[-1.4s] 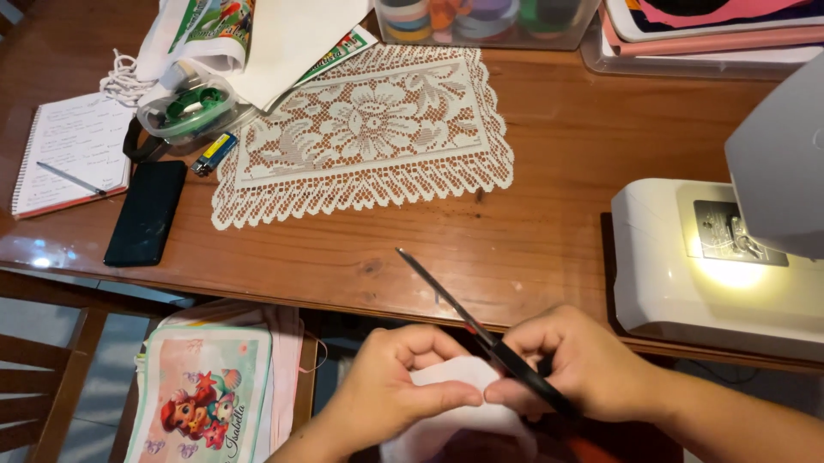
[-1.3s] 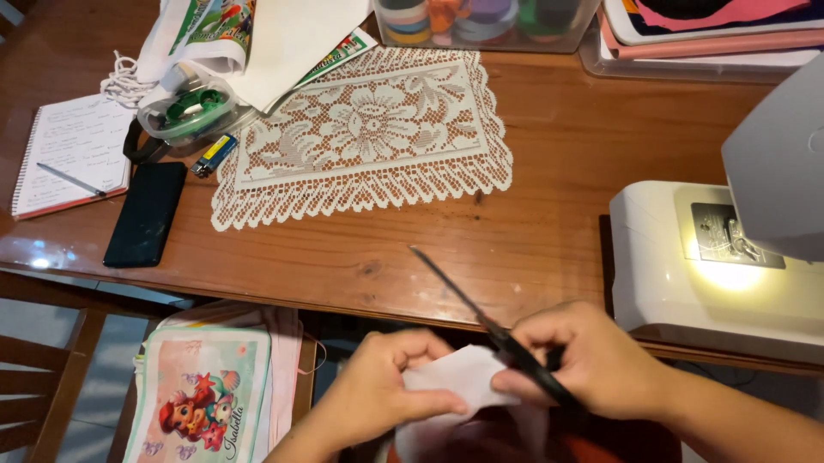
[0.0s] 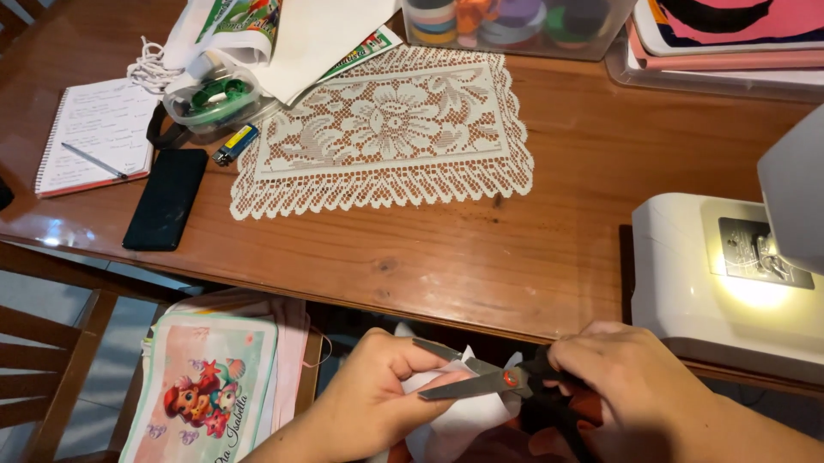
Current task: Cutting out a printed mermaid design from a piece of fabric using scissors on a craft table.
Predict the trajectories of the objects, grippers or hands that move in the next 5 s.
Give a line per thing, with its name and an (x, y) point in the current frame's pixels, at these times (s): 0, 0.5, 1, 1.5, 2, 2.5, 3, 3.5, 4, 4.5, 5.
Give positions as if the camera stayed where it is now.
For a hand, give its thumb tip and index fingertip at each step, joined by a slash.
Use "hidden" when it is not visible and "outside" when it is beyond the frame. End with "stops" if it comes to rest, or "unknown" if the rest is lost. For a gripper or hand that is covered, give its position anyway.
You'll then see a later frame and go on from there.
black-handled scissors: (518, 379) (519, 382) (527, 390) (531, 390) (528, 388) (528, 385) (495, 346) (601, 357) (522, 378) (515, 376) (526, 384)
mermaid-print fabric piece: (457, 412) (451, 413) (444, 423) (444, 424) (446, 424) (449, 425) (471, 412) (469, 355) (454, 409) (454, 414) (445, 418)
left hand: (469, 382)/(477, 401) (463, 388)/(461, 404) (471, 399)/(491, 378) (465, 399)/(478, 384) (468, 403)/(454, 408) (471, 404)/(456, 409) (483, 413)/(477, 391) (385, 345)/(387, 335) (462, 381)/(480, 387) (463, 386)/(469, 405) (458, 393)/(465, 392)
right hand: (549, 400)/(570, 389) (536, 434)/(595, 405) (562, 430)/(605, 408) (572, 436)/(605, 412) (579, 423)/(605, 404) (590, 399)/(619, 395) (503, 403)/(542, 401) (588, 386)/(610, 395) (533, 448)/(573, 391) (557, 397)/(576, 394) (545, 434)/(605, 407)

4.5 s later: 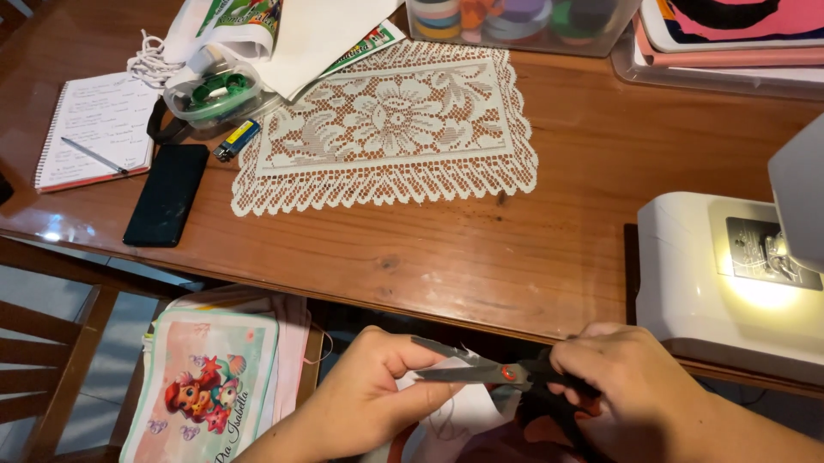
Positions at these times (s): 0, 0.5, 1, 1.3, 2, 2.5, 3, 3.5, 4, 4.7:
black-handled scissors: (515, 374) (526, 382) (529, 381) (528, 386) (526, 387) (510, 375) (481, 383) (612, 422) (562, 348) (471, 358)
mermaid-print fabric piece: (453, 412) (445, 415) (446, 419) (447, 423) (442, 427) (432, 435) (289, 388) (487, 182) (482, 224) (469, 245)
left hand: (463, 384)/(469, 403) (457, 391)/(465, 389) (457, 389)/(472, 374) (466, 396)/(480, 378) (464, 404)/(452, 408) (450, 417)/(450, 412) (252, 252)/(263, 249) (545, 274)/(558, 256) (512, 299)/(507, 254) (401, 268)/(411, 225)
right hand: (557, 395)/(576, 392) (545, 432)/(605, 405) (556, 424)/(608, 404) (559, 442)/(603, 409) (594, 396)/(610, 396) (539, 430)/(591, 395) (514, 440)/(548, 400) outside/(676, 456) (537, 394)/(561, 338) (465, 410)/(492, 336)

